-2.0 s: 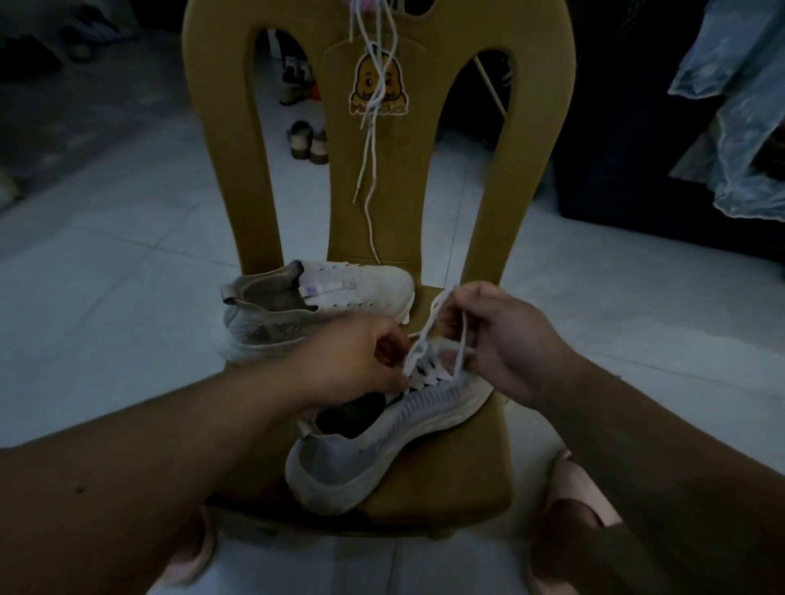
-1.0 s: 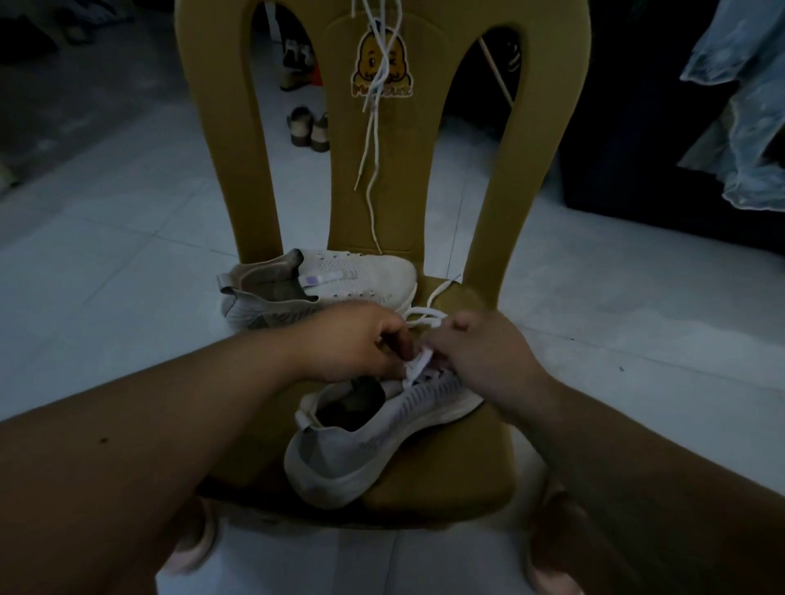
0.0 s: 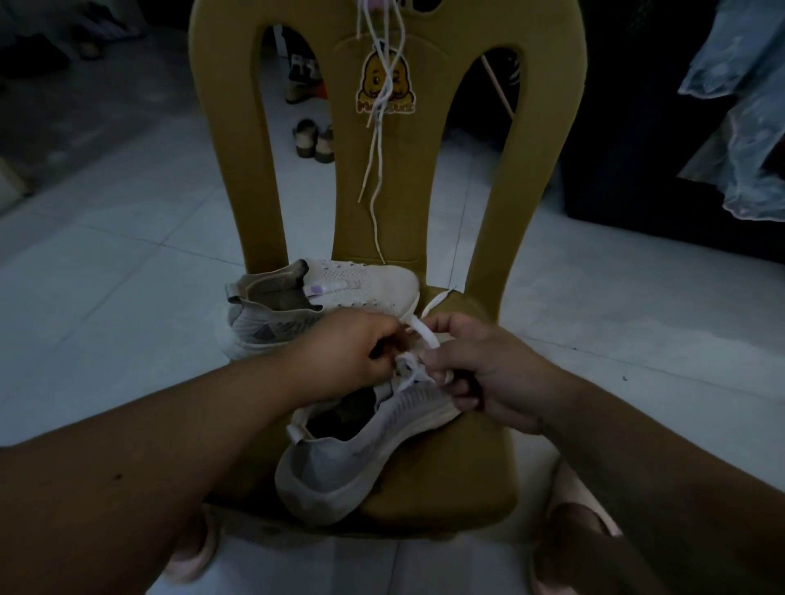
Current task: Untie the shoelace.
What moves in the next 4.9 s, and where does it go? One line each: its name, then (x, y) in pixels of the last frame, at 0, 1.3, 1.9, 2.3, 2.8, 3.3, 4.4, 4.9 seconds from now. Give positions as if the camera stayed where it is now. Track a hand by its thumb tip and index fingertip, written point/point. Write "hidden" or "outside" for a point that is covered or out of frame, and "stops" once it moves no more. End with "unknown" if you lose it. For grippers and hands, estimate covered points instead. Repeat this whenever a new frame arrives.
white sneaker: (374, 423) (378, 397) (371, 401) (380, 391) (392, 372) (392, 373) (398, 375) (400, 363)
white shoelace: (415, 358) (400, 354) (396, 351) (407, 346) (404, 332) (400, 332) (408, 341) (412, 331)
left hand: (402, 360)/(413, 349) (281, 246)/(287, 219) (372, 356)/(390, 338) (370, 337)/(389, 326) (380, 338)/(396, 326) (380, 343)/(396, 334) (389, 340)/(404, 334) (385, 329)/(399, 320)
right hand: (416, 363)/(409, 335) (523, 380)/(544, 373) (367, 380)/(392, 358) (393, 386)/(408, 350) (394, 345)/(403, 340) (393, 350)/(402, 346) (405, 334)/(416, 348) (403, 330)/(394, 323)

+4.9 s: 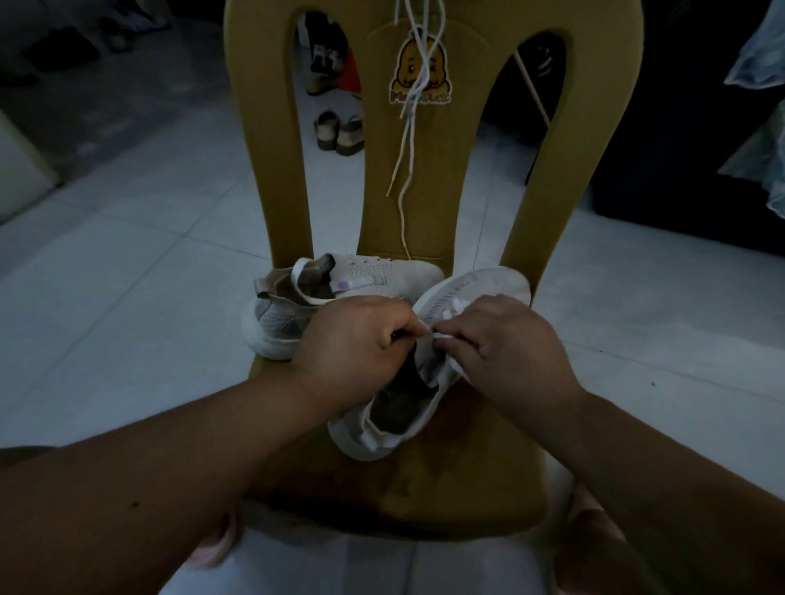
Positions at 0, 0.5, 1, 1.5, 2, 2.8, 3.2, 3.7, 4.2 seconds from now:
white sneaker: (427, 363) (431, 372) (415, 363) (420, 369) (418, 366) (415, 371) (415, 372) (411, 382) (410, 392)
left hand: (415, 328)/(429, 319) (421, 334)/(434, 327) (398, 325)/(410, 316) (403, 334)/(418, 326) (411, 332)/(428, 326) (402, 327)/(417, 319) (396, 331)/(410, 327) (407, 341)/(423, 336) (402, 348)/(413, 342)
right hand: (434, 330)/(424, 322) (433, 340)/(422, 324) (511, 282)/(504, 280) (466, 299)/(461, 310) (417, 327)/(415, 316) (424, 360)/(433, 344) (505, 213)/(496, 190) (427, 354)/(419, 362) (414, 353)/(439, 367)

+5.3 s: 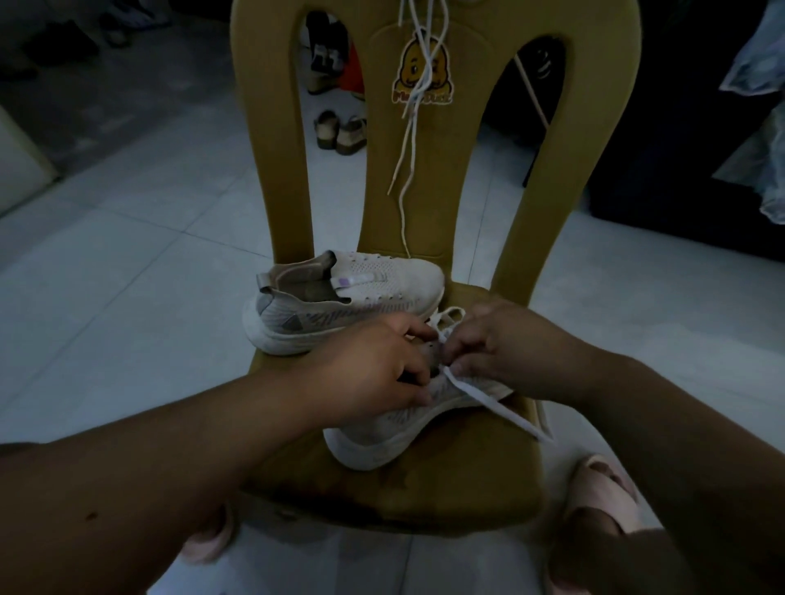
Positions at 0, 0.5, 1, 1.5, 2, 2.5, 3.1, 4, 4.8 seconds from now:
white sneaker: (417, 407) (421, 408) (422, 407) (428, 402) (430, 404) (429, 401) (433, 396) stops
white shoelace: (446, 362) (447, 366) (447, 362) (452, 356) (450, 350) (449, 347) (462, 324) stops
left hand: (434, 395)/(428, 393) (437, 393)/(433, 388) (454, 379)/(441, 376) (447, 382)/(435, 382) (447, 381)/(444, 379) (448, 378)/(440, 376) (448, 374)/(440, 372) stops
right hand: (442, 362)/(427, 355) (442, 364)/(439, 367) (442, 345)/(444, 354) (452, 333)/(418, 331) (439, 360)/(458, 378) (436, 343)/(464, 362) (476, 249)/(472, 272) (480, 231)/(473, 258) (505, 236)/(494, 244)

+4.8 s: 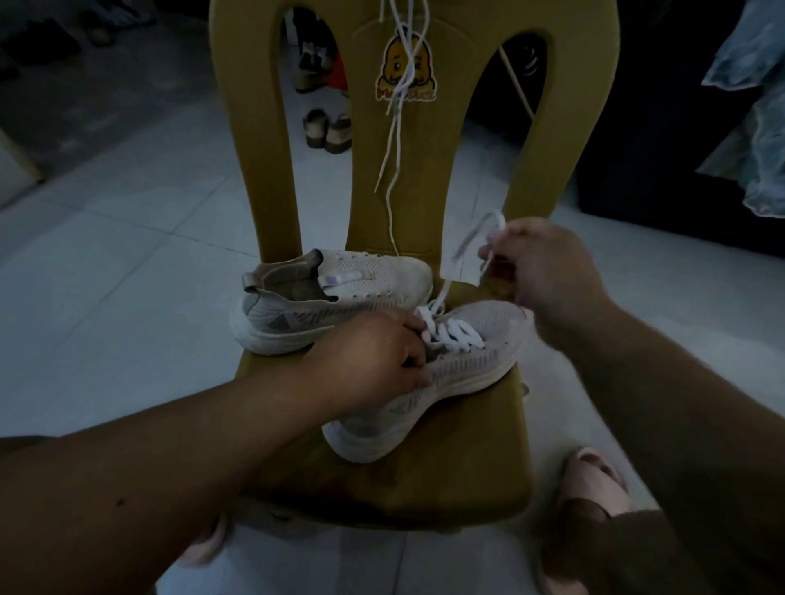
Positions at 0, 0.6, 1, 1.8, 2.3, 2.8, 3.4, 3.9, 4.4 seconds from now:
white sneaker: (424, 391) (413, 382) (394, 379) (433, 345) (429, 350) (421, 343) (422, 371) (412, 406) (424, 415)
white shoelace: (449, 325) (435, 313) (437, 325) (448, 294) (457, 307) (447, 299) (448, 314) (441, 339) (456, 360)
left hand: (437, 369)/(432, 366) (420, 335)/(424, 340) (396, 330)/(396, 336) (434, 301)/(431, 306) (430, 305)/(427, 308) (414, 294)/(419, 299) (434, 321)/(427, 317) (436, 379)/(421, 381) (437, 390)/(431, 392)
right hand: (489, 231)/(479, 240) (411, 346)/(434, 362) (543, 248)/(537, 255) (431, 296)/(435, 281) (459, 299)/(444, 296) (454, 306)/(444, 296) (449, 304)/(449, 307) (443, 324)/(438, 322) (469, 341)/(463, 353)

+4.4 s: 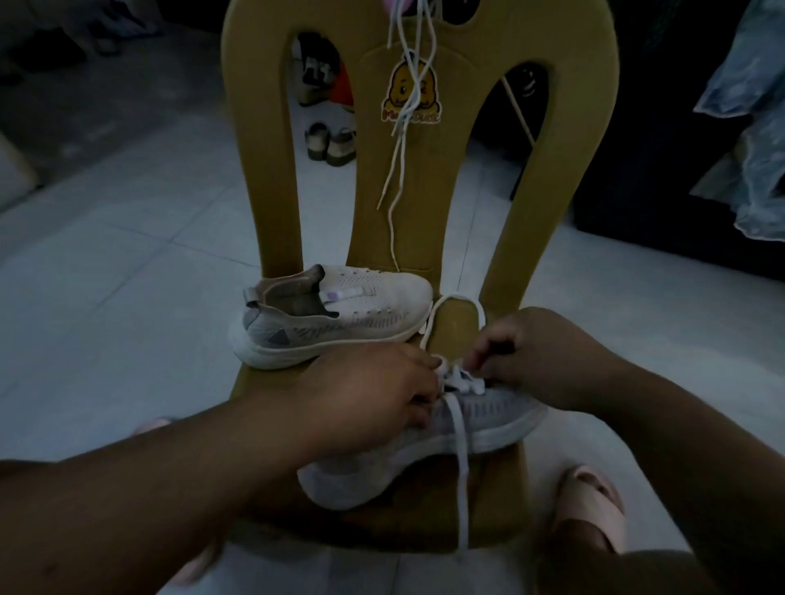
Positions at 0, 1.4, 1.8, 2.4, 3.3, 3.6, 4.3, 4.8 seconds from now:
white sneaker: (423, 436) (415, 423) (430, 403) (421, 378) (415, 372) (421, 390) (423, 389) (415, 357)
white shoelace: (456, 380) (449, 359) (439, 330) (461, 336) (451, 328) (443, 336) (441, 339) (447, 323)
left hand: (437, 410)/(431, 411) (429, 352)/(425, 361) (424, 338)/(422, 349) (418, 318)/(418, 339) (410, 313)/(400, 339) (425, 320)/(422, 345) (416, 323)/(415, 345) (407, 294)/(405, 322)
right hand: (469, 361)/(464, 373) (448, 357)/(445, 357) (420, 335)/(437, 328) (469, 357)/(479, 361) (472, 335)/(487, 342) (420, 322)/(416, 308) (415, 330)/(417, 327) (451, 380)/(471, 384)

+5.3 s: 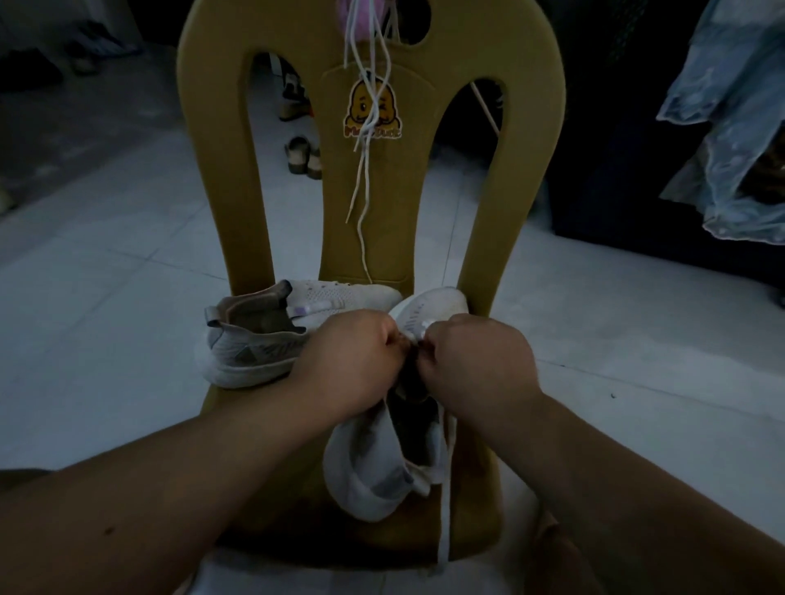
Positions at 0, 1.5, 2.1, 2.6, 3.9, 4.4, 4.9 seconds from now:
white sneaker: (399, 402) (375, 356) (393, 375) (393, 381) (411, 367) (412, 364) (421, 374)
white shoelace: (444, 472) (407, 324) (414, 332) (414, 328) (414, 328) (406, 327) (407, 337)
left hand: (405, 334)/(403, 353) (368, 294)/(366, 320) (392, 311)/(391, 332) (381, 327)/(383, 345) (393, 332)/(390, 339) (415, 324)/(407, 321) (410, 329)/(409, 348)
right hand: (410, 334)/(420, 341) (439, 363)/(462, 376) (407, 328)/(423, 343) (387, 382)/(421, 378) (437, 359)/(431, 361) (432, 349)/(425, 353) (442, 365)/(429, 343)

